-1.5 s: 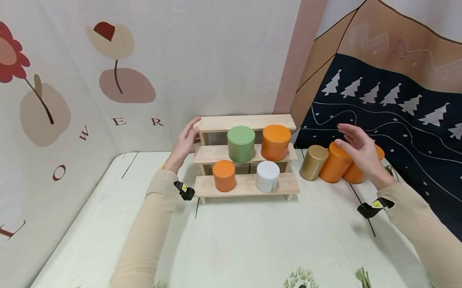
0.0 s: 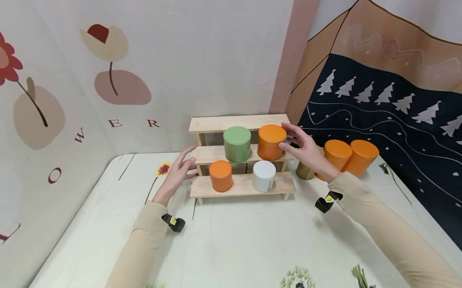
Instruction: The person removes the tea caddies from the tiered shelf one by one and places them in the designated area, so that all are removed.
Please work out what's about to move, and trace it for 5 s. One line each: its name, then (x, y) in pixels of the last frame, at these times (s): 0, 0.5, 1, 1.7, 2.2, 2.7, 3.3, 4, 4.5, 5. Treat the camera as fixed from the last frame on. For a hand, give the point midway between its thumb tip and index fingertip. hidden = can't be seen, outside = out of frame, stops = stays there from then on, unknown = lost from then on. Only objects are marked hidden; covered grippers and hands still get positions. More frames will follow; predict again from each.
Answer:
medium orange tea caddy: (271, 142) (271, 142) (279, 144) (293, 146) (307, 152) (318, 160) (320, 172) (319, 178) (316, 181) (315, 184)
right hand: (276, 134) (271, 135) (280, 137) (295, 139) (310, 145) (322, 152) (324, 166) (323, 173) (318, 176) (317, 179)

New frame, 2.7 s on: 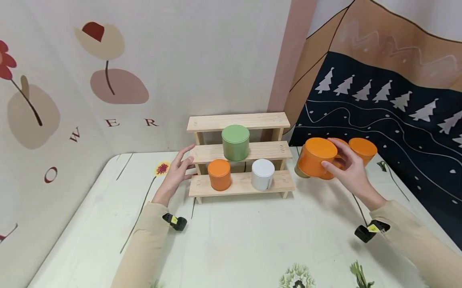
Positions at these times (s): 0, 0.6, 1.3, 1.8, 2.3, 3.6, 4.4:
medium orange tea caddy: (317, 158) (319, 170) (318, 176) (315, 179) (313, 181) (314, 176) (314, 176)
right hand: (321, 150) (323, 164) (321, 172) (316, 174) (315, 177) (310, 160) (289, 148)

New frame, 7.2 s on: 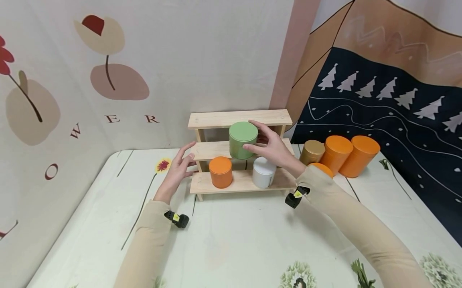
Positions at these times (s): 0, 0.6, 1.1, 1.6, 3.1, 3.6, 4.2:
green tea caddy: (243, 140) (256, 141) (273, 140) (290, 145) (324, 162) (338, 165) (353, 167)
right hand: (240, 133) (255, 133) (274, 133) (293, 137) (326, 155) (341, 159) (356, 162)

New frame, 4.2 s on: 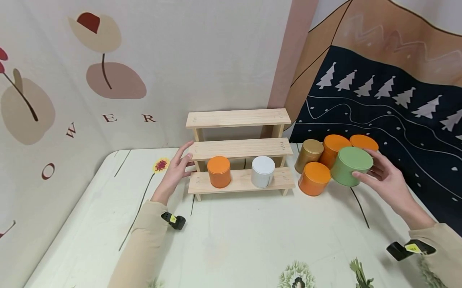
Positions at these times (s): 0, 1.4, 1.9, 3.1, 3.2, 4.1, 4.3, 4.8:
green tea caddy: (352, 166) (343, 180) stops
left hand: (185, 147) (178, 159) (180, 169) (192, 181) stops
right hand: (354, 161) (345, 176) (345, 177) (328, 161) (322, 161) (277, 167) (271, 166) (262, 167)

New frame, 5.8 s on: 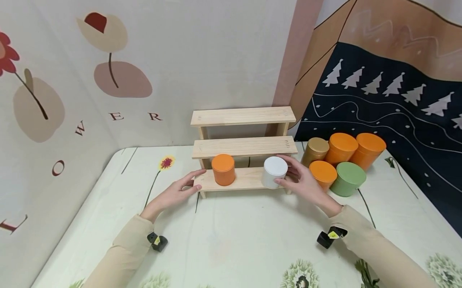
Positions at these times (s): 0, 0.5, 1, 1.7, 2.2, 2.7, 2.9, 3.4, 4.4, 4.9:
white tea caddy: (274, 172) (285, 176) (297, 181) (312, 186) (318, 193) (322, 198) stops
right hand: (271, 168) (283, 172) (295, 177) (311, 183) (317, 189) (321, 195) (322, 196) (326, 198) (325, 182) (304, 181)

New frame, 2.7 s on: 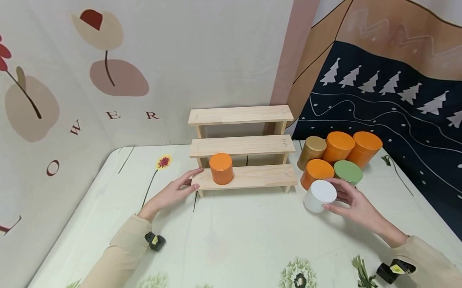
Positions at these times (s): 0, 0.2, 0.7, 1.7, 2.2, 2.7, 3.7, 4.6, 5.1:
right hand: (319, 193) (320, 195) (324, 196) (323, 180) (302, 180) (284, 176) (247, 173) (226, 167) (221, 165)

